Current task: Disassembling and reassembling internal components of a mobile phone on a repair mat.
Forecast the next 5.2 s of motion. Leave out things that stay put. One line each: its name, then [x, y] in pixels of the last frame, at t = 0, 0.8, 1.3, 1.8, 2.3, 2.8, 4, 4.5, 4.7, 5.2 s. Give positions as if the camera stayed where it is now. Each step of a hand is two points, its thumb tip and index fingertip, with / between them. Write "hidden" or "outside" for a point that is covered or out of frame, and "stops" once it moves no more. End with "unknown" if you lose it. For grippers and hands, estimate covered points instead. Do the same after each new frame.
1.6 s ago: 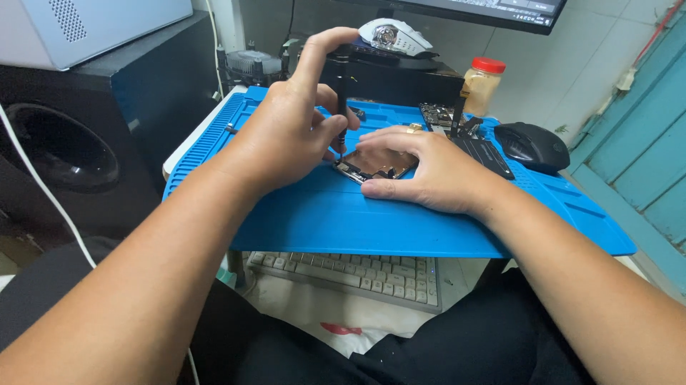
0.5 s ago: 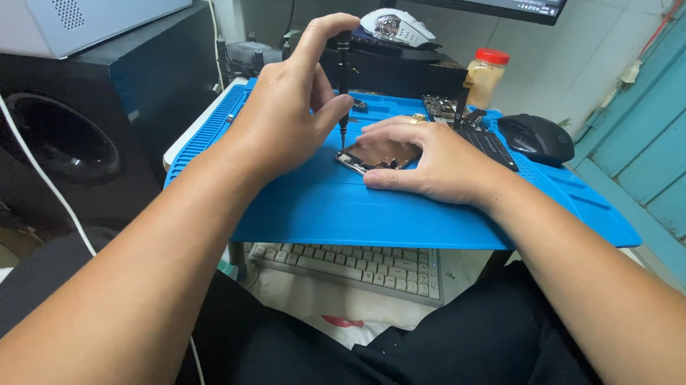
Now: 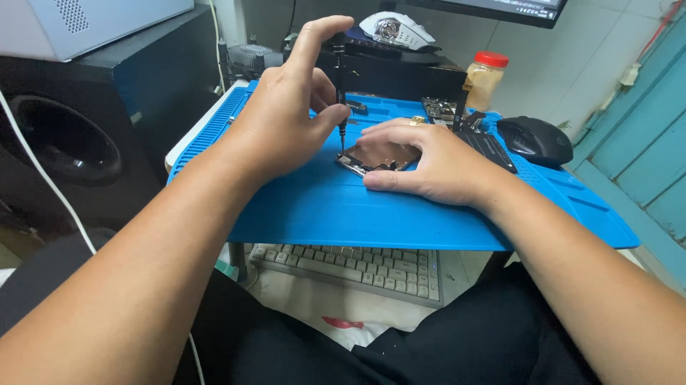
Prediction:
black precision screwdriver: [341, 90] [337, 72] [317, 74] [347, 120] [347, 122] [345, 122] [354, 99] [368, 97] [371, 96] [378, 90]
left hand: [344, 114]/[350, 23] [342, 82]/[330, 65] [332, 75]/[318, 56] [362, 126]/[340, 117] [362, 118]/[345, 111] [358, 115]/[343, 110] [367, 99]/[358, 36] [367, 106]/[380, 43] [372, 112]/[383, 43] [374, 98]/[387, 41]
right hand: [365, 180]/[356, 140] [366, 180]/[360, 139] [374, 183]/[356, 143] [372, 185]/[360, 140] [370, 183]/[359, 138] [367, 186]/[358, 140] [369, 181]/[361, 149] [371, 181]/[359, 156] stops

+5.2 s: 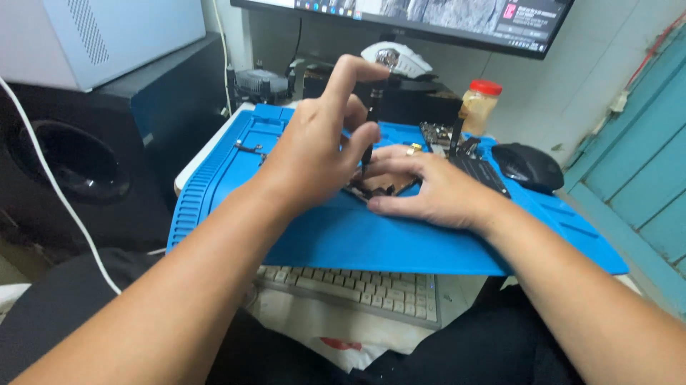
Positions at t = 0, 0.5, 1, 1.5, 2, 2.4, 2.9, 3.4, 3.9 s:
black precision screwdriver: [373, 123] [392, 125] [369, 119] [363, 121] [364, 126] [364, 124] [333, 113] [318, 107] [270, 71]
open phone housing: [386, 184] [379, 193] [382, 179] [385, 178] [384, 181] [383, 179] [380, 179] [377, 177] [360, 182]
left hand: [370, 129]/[381, 80] [399, 138]/[405, 101] [380, 112]/[377, 71] [357, 122]/[365, 74] [359, 130]/[372, 76] [366, 136]/[371, 75] [342, 112]/[319, 51] [329, 97]/[311, 96] [279, 58]/[266, 61]
right hand: [369, 205]/[357, 183] [362, 216]/[368, 206] [373, 205]/[358, 180] [373, 202]/[359, 178] [372, 203]/[358, 180] [370, 203]/[359, 180] [371, 202]/[353, 177] [365, 188]/[351, 180] [347, 180]/[357, 188]

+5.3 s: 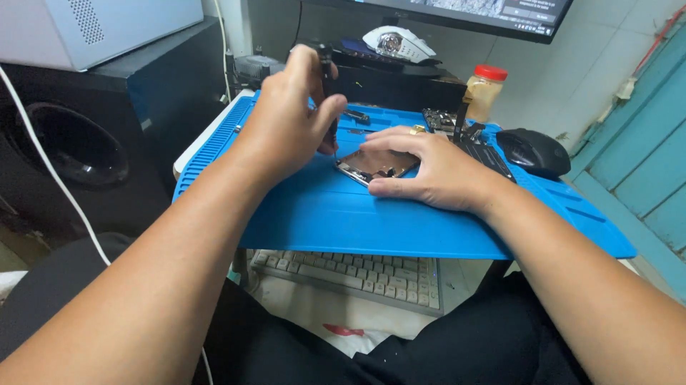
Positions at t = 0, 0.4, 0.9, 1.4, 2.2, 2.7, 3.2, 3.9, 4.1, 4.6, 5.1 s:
black precision screwdriver: [329, 102] [347, 108] [358, 108] [368, 111] [368, 112] [370, 108] [364, 108] [308, 93] [301, 81] [341, 96] [362, 111]
left hand: [342, 97]/[330, 83] [359, 108]/[347, 50] [364, 112]/[365, 54] [376, 104]/[383, 47] [372, 119]/[386, 51] [365, 125]/[387, 50] [365, 130]/[373, 44] [324, 101]/[313, 88] [318, 91]/[305, 80] [357, 105]/[329, 32] [375, 126]/[363, 48]
right hand: [369, 187]/[360, 148] [368, 187]/[358, 155] [369, 186]/[361, 157] [370, 186]/[364, 158] [370, 186]/[363, 158] [370, 187]/[363, 157] [370, 185]/[361, 157] [370, 184]/[359, 155] [369, 184]/[360, 152] [392, 160]/[385, 165] [404, 165]/[394, 171]

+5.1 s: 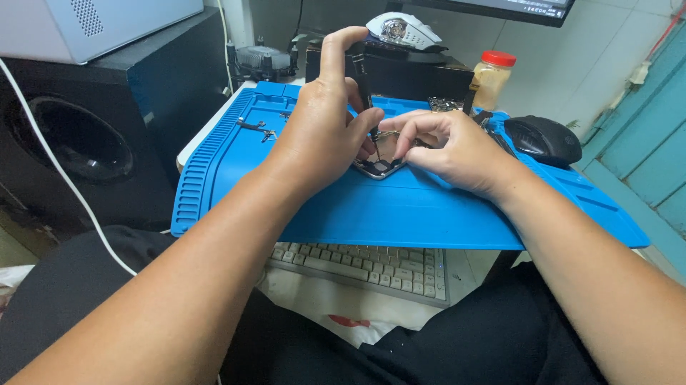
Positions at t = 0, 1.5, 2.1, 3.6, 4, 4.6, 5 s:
black precision screwdriver: [366, 98] [393, 104] [405, 102] [398, 100] [381, 86] [291, 75] [269, 48]
left hand: [379, 114]/[366, 32] [393, 126]/[402, 43] [398, 133]/[426, 39] [395, 120]/[411, 34] [383, 109]/[382, 7] [307, 82]/[289, 70] [295, 57]/[272, 43]
right hand: [409, 155]/[399, 161] [415, 155]/[402, 168] [414, 153]/[399, 167] [411, 151]/[404, 167] [418, 154]/[405, 166] [399, 136]/[392, 160] [374, 174]/[399, 171]

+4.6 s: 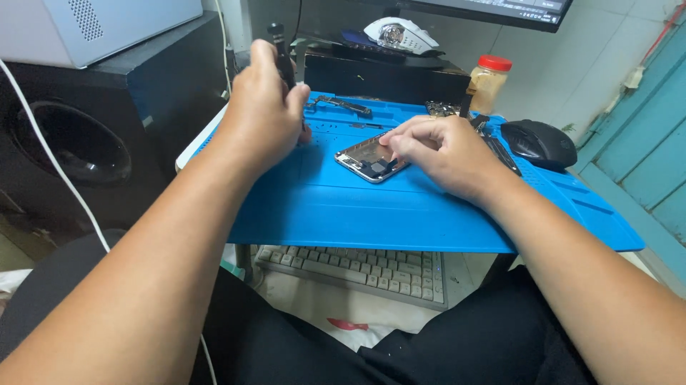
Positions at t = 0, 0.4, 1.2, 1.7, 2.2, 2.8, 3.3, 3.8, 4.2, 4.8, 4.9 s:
black precision screwdriver: [288, 79] [267, 54] [257, 47] [273, 51] [329, 83] [357, 107] [380, 106] stops
small black phone speaker module: [378, 168] [378, 165] [364, 126] [385, 111] [386, 117] stops
left hand: [304, 86]/[286, 74] [292, 62]/[270, 49] [279, 47]/[256, 27] [296, 57]/[279, 39] [342, 92]/[313, 15] [362, 126]/[365, 51] [382, 135]/[401, 50] [369, 111]/[399, 43] [384, 118]/[399, 45] [382, 116]/[397, 45] [370, 110]/[396, 43]
right hand: [395, 140]/[389, 164] [371, 177]/[396, 174] [370, 119]/[377, 133] [392, 99]/[402, 119] [379, 172]/[359, 139] [381, 171]/[369, 159] [380, 168]/[367, 153] [382, 170]/[386, 164] [381, 168]/[376, 160] [380, 168]/[384, 165] [383, 169]/[378, 159]

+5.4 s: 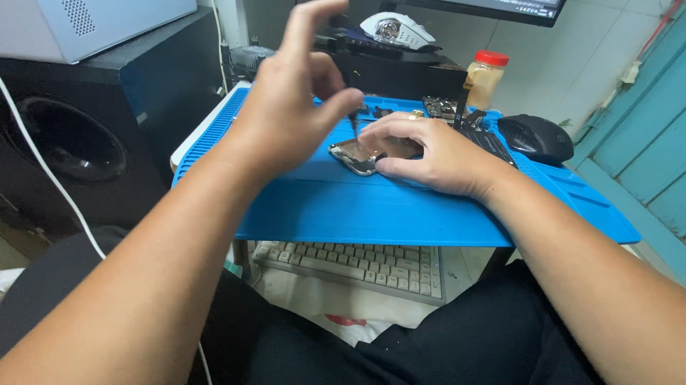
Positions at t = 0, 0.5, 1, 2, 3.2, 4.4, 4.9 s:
black precision screwdriver: [346, 77] [306, 77] [345, 99] [345, 109] [279, 75] [335, 112] [345, 142]
open phone housing: [375, 152] [374, 152] [381, 151] [381, 151] [373, 154] [376, 157] [389, 158]
left hand: [355, 97]/[345, 9] [320, 81]/[308, 53] [356, 109]/[343, 93] [356, 120]/[355, 101] [294, 77]/[281, 66] [347, 136]/[348, 131] [373, 174]/[365, 159]
right hand: [378, 165]/[359, 140] [378, 165]/[357, 141] [379, 166]/[362, 141] [381, 165]/[360, 142] [379, 154]/[360, 141] [390, 158]/[392, 166] [402, 171]/[402, 174]

